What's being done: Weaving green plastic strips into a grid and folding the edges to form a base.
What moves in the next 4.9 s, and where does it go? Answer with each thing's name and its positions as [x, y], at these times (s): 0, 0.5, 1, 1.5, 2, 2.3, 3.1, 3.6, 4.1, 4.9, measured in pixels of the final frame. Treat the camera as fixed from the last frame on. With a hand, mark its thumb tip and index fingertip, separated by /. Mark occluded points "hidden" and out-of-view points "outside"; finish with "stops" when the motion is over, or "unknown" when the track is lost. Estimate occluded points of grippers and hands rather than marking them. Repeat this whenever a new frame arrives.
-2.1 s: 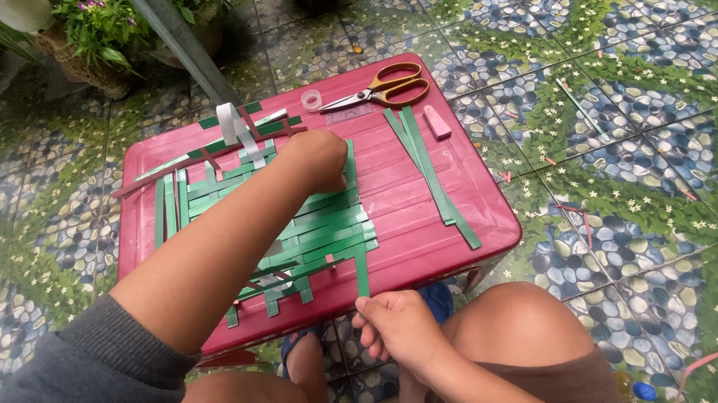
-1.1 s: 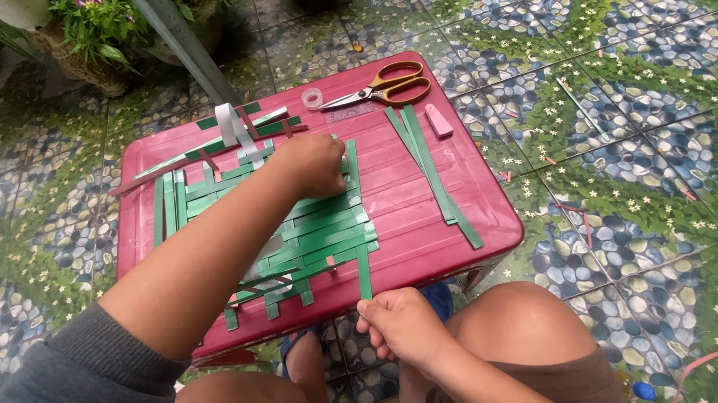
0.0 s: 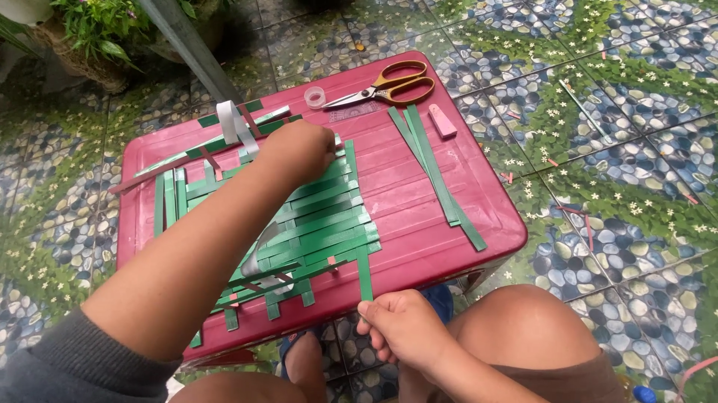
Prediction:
left hand: [329, 153]/[326, 156] [332, 153]/[324, 151] [331, 153]/[323, 150] [340, 165]/[327, 156] [338, 165]/[331, 148] [321, 157]/[329, 148] [322, 139]/[349, 141] [323, 140]/[348, 143] [326, 140]/[347, 148] [318, 143]/[324, 141]

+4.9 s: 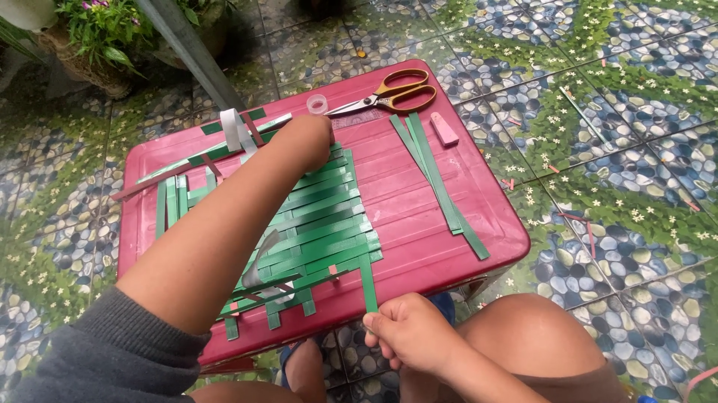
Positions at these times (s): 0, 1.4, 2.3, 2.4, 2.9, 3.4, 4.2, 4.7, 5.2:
woven green strip panel: [287, 233] [292, 233] [257, 231] [257, 231] [260, 220] [257, 220] [259, 218] [260, 218] [263, 228]
flat green plastic strip: [366, 266] [365, 264] [376, 262] [376, 259] [372, 255] [365, 244] [348, 232] [335, 230] [333, 231]
left hand: [320, 150]/[326, 148] [338, 149]/[328, 132] [222, 170]/[240, 160] [190, 197]/[206, 182] [265, 274]/[276, 224] [264, 275]/[280, 228] [263, 273]/[280, 226] [265, 272]/[283, 228] [249, 254]/[248, 218]
right hand: [366, 316]/[371, 343] [372, 311]/[376, 334] [385, 310]/[393, 281] [381, 305]/[390, 277] [390, 308]/[392, 277] [380, 290]/[383, 266] [360, 286]/[372, 263] [350, 290]/[361, 268] [369, 282]/[367, 267]

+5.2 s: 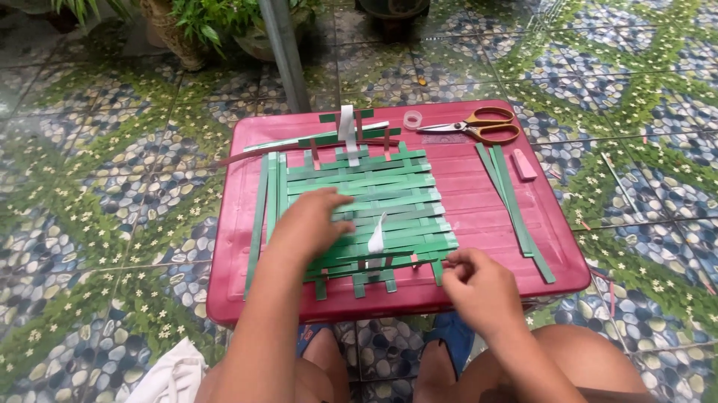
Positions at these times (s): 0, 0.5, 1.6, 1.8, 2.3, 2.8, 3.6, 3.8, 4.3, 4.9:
woven green strip panel: [365, 210] [359, 212] [409, 183] [431, 148] [442, 145] [432, 167] [445, 154] stops
flat green plastic strip: [425, 226] [423, 224] [493, 152] [507, 87] [442, 55] [421, 109] [444, 119] [443, 123] [443, 131] [441, 132]
left hand: [351, 229]/[351, 199] [301, 209]/[273, 195] [308, 179]/[314, 166] [329, 184]/[335, 167] [401, 246]/[395, 256] [271, 111]/[269, 117] [315, 113]/[312, 102] [318, 121]/[317, 109] [317, 129]/[314, 117] [316, 131]/[313, 118]
right hand: [454, 274]/[447, 263] [456, 270]/[459, 242] [543, 212]/[550, 192] [568, 164]/[554, 152] [574, 70]/[551, 72] [551, 94]/[533, 97] [580, 113]/[575, 108] [580, 118]/[577, 113] [575, 123]/[569, 118] [571, 128]/[568, 121]

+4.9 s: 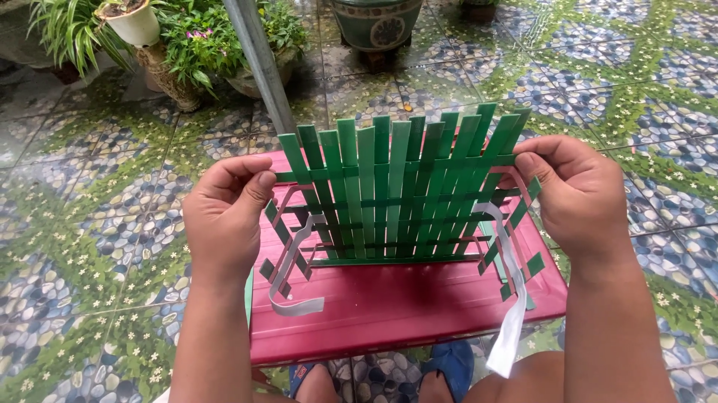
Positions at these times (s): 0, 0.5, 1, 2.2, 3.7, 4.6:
woven green strip panel: [398, 193] [395, 193] [398, 197] [388, 202] stops
flat green plastic strip: [395, 168] [393, 170] [397, 173] [388, 181] stops
long folded green edging strip: hidden hidden hidden [279, 179] hidden outside
left hand: [271, 176]/[267, 164] [252, 171]/[270, 161] [286, 175]/[302, 175] [270, 186]/[269, 170] [256, 175]/[262, 182] [208, 156]/[208, 82]
right hand: [522, 157]/[518, 150] [524, 154]/[522, 144] [515, 157]/[515, 152] [509, 160]/[513, 157] [509, 160]/[506, 156] [504, 162]/[502, 156]

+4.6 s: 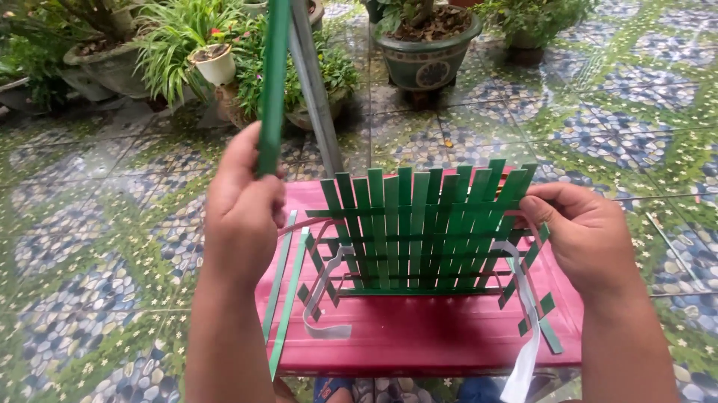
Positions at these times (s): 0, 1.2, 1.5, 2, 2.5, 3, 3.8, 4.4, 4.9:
woven green strip panel: [417, 232] [417, 226] [402, 255] [407, 272] [408, 273] [407, 277] [399, 278] stops
flat green plastic strip: [417, 208] [420, 204] [411, 231] [417, 245] [417, 247] [415, 250] stops
long folded green edging strip: [275, 73] [366, 127] [364, 142] [432, 165] [431, 168] [445, 186] [448, 209] [462, 188] [458, 181]
left hand: [280, 182]/[285, 129] [326, 199]/[321, 191] [308, 238]/[308, 214] [313, 253]/[309, 247] [309, 257]/[310, 250] [306, 262]/[300, 265] [309, 259]/[296, 262] [313, 255]/[310, 256] [310, 244]/[307, 247]
right hand: [524, 201]/[523, 196] [524, 194]/[524, 192] [519, 211]/[516, 209] [528, 234]/[525, 231] [526, 237]/[518, 230] [529, 238]/[524, 238] [607, 177]/[580, 154] [665, 157]/[631, 111] [642, 133]/[617, 109]

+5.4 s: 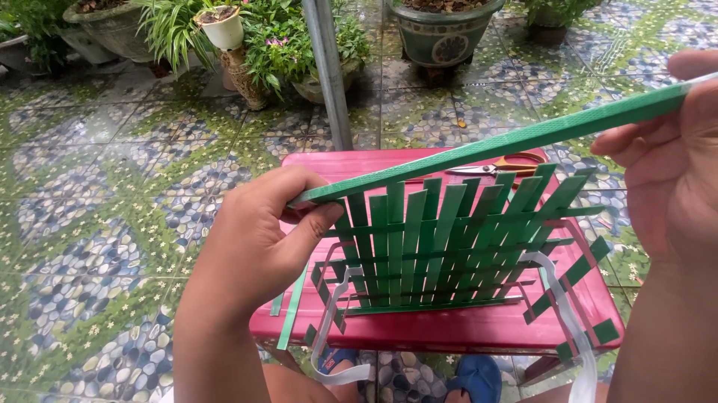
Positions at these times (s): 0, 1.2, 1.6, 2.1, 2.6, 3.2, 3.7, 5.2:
woven green strip panel: [438, 244] [439, 243] [444, 247] [441, 244] [440, 244] [445, 245] [451, 245] [459, 243]
long folded green edging strip: [505, 143] [513, 142] [533, 114] [484, 84] [495, 88] [447, 83] [427, 81] [490, 148]
left hand: [336, 208]/[323, 220] [350, 203]/[346, 196] [351, 205]/[334, 211] [346, 197]/[331, 201] [345, 199]/[342, 205] [348, 195]/[340, 214] [348, 188]/[357, 190] [367, 204]/[349, 216]
right hand: [702, 90]/[668, 75] [683, 96]/[649, 80] [647, 140]/[622, 107] [569, 203]/[560, 175] [569, 202]/[549, 214] [568, 203]/[542, 195] [567, 202]/[545, 202] [558, 198]/[550, 217]

